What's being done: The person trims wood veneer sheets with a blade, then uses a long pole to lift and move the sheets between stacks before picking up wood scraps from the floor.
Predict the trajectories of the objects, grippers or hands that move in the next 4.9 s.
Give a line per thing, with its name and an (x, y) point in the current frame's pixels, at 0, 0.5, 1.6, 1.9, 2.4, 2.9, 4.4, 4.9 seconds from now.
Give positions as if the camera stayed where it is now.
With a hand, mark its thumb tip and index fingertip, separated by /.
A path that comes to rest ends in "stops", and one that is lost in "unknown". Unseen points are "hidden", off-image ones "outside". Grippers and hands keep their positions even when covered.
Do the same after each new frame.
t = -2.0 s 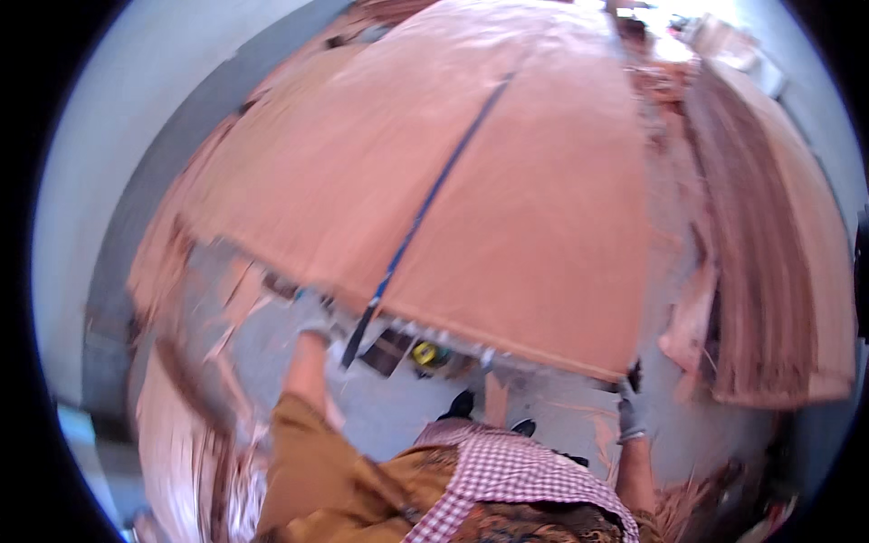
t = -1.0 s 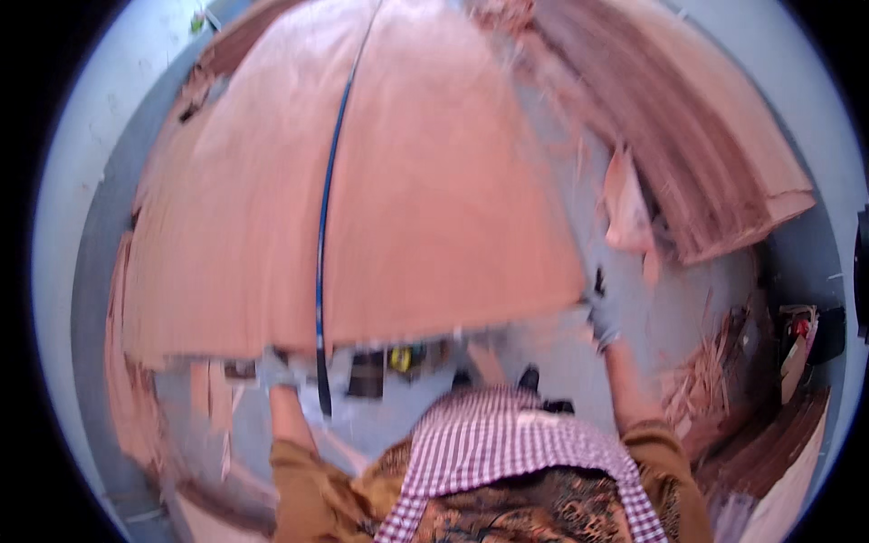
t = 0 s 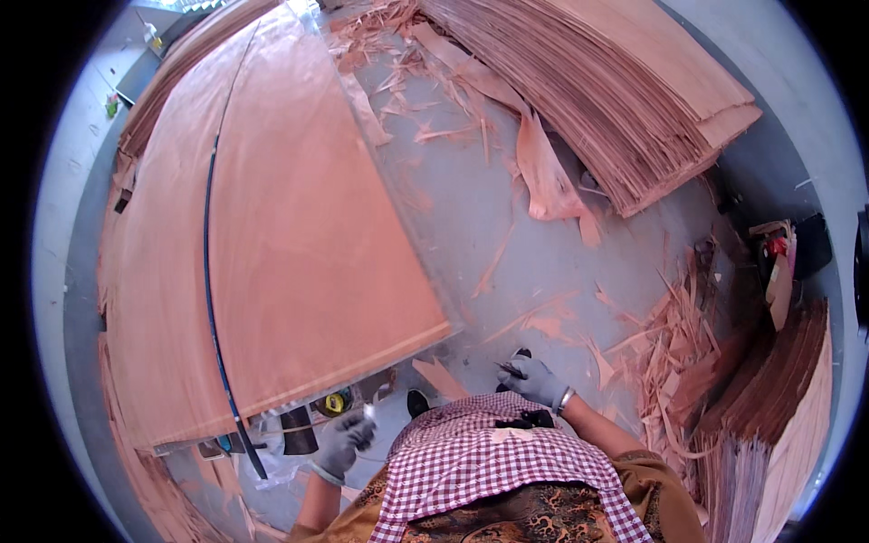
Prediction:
black cutting blade: (512, 371) (563, 257) (441, 43) (406, 36) (375, 11) outside outside outside
small white tape strip: (369, 411) (532, 278) (424, 54) (398, 42) (367, 15) outside hidden hidden
left hand: (367, 417)/(372, 423) (538, 298)/(534, 294) (434, 60)/(434, 62) (406, 43)/(408, 45) (368, 13)/(367, 15) (337, 13)/(336, 14) (291, 20)/(281, 21) (291, 18)/(282, 19)
right hand: (501, 377)/(510, 378) (552, 280)/(534, 273) (440, 48)/(427, 52) (411, 36)/(400, 41) (376, 14)/(372, 16) outside outside outside

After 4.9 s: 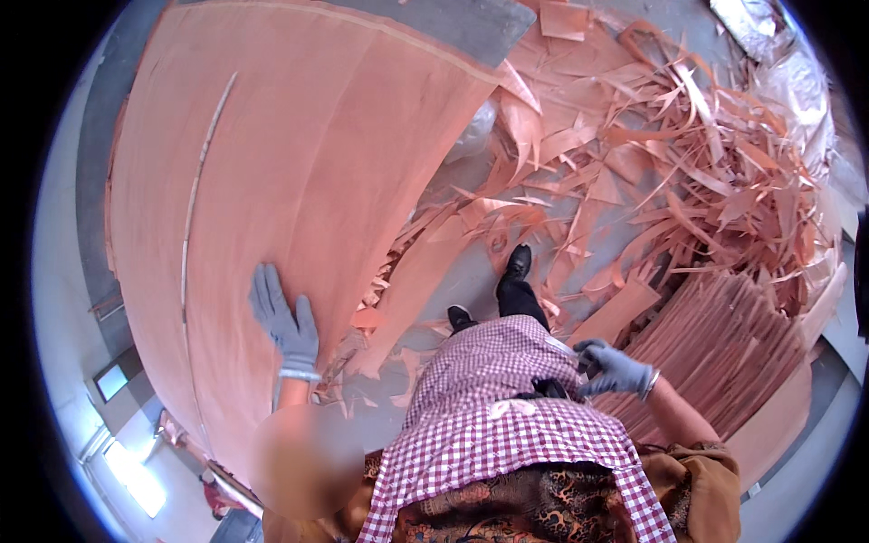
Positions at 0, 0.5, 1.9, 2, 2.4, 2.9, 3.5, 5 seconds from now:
black cutting blade: (587, 362) (491, 215) (731, 411) (746, 389) (716, 292) (841, 204) hidden outside
wide veneer scrap: (418, 282) (418, 282) (625, 233) (633, 216) (604, 134) (713, 111) (725, 101) outside
left hand: (301, 296)/(268, 270) (286, 301)/(253, 279) (509, 320)/(514, 295) (542, 315)/(548, 297) (724, 259)/(730, 234) outside (393, 15)/(349, 2) (423, 31)/(376, 29)
right hand: (578, 384)/(578, 356) (486, 224)/(484, 223) (738, 401)/(748, 359) (755, 380)/(768, 337) (695, 304)/(711, 261) (824, 189)/(819, 179) (794, 49)/(789, 45) outside

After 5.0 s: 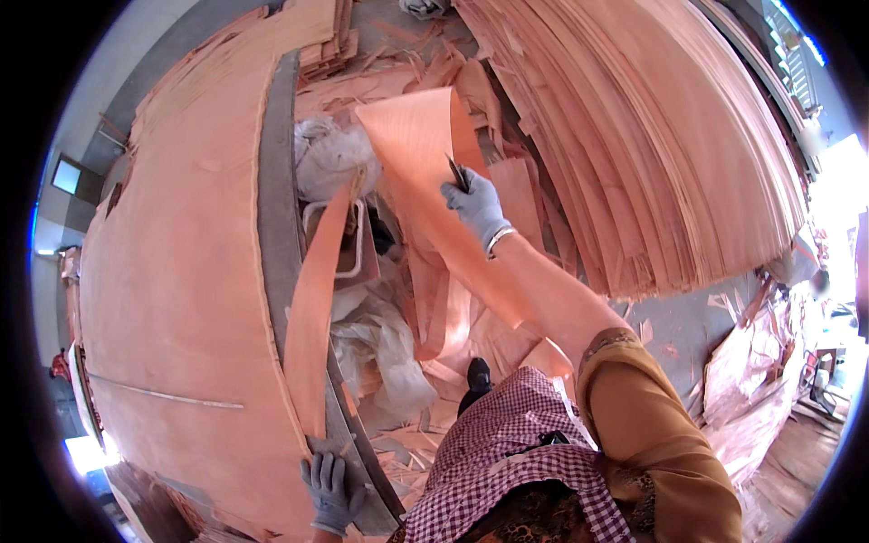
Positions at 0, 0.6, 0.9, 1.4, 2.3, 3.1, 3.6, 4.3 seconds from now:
black cutting blade: (458, 175) (513, 143) (500, 145) (501, 147) (539, 162) (628, 355) (624, 306) (516, 282)
wide veneer scrap: (434, 183) (432, 217) (432, 217) (432, 217) (432, 217) (432, 217) hidden hidden
long tapered veneer strip: (482, 102) (482, 102) (482, 102) (482, 102) (488, 95) (575, 261) (454, 327) (394, 454)
left hand: (360, 487)/(339, 464) (260, 187)/(247, 172) (242, 181)/(229, 172) unknown
right hand: (446, 191)/(450, 178) (507, 154)/(509, 158) (495, 151)/(494, 150) (497, 151)/(499, 148) (537, 161)/(527, 153) (624, 362)/(616, 348) (625, 323)/(617, 313) (493, 306)/(500, 286)

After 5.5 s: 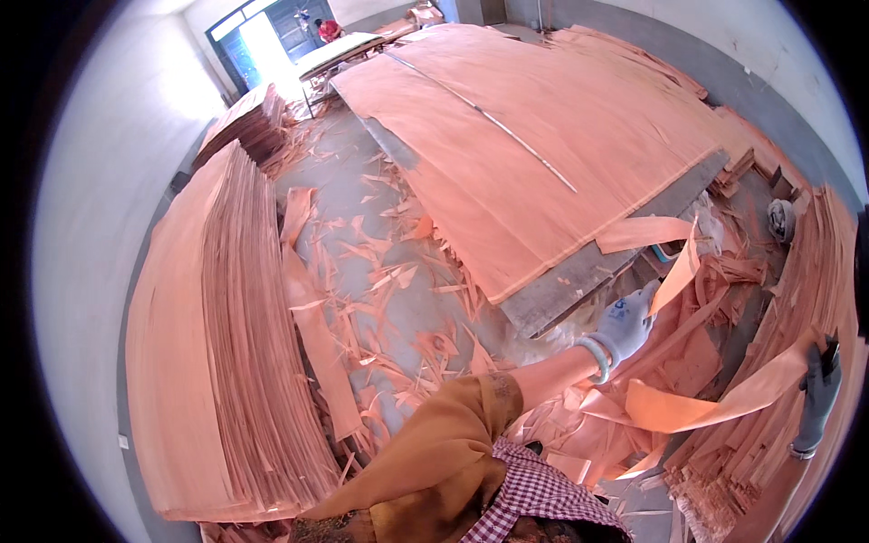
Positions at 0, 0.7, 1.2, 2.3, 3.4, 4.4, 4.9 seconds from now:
black cutting blade: (827, 356) hidden hidden (601, 268) (497, 206) (625, 285) (603, 304)
long tapered veneer strip: (672, 405) (759, 390) (718, 305) (387, 130) (505, 143) (538, 185) (501, 195)
left hand: (656, 308)/(661, 287) (691, 302)/(680, 248) (691, 271)/(697, 265) (311, 109)/(319, 104) (426, 152)/(436, 154) (551, 230)/(552, 228) (542, 246)/(556, 234)

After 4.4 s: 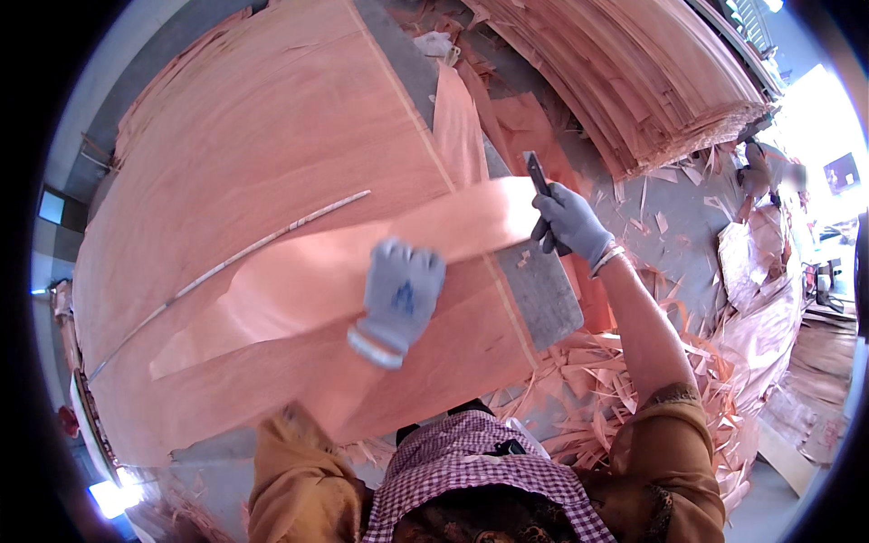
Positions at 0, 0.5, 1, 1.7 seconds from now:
black cutting blade: (542, 193) (529, 225) (566, 307) (380, 311)
long tapered veneer strip: (339, 271) (321, 328) (353, 311) (250, 322)
left hand: (426, 274)/(426, 271) (473, 300)/(455, 272) (485, 276)/(481, 242) (247, 417)/(250, 410)
right hand: (537, 202)/(535, 210) (524, 234)/(522, 219) (571, 329)/(581, 315) (402, 324)/(372, 298)

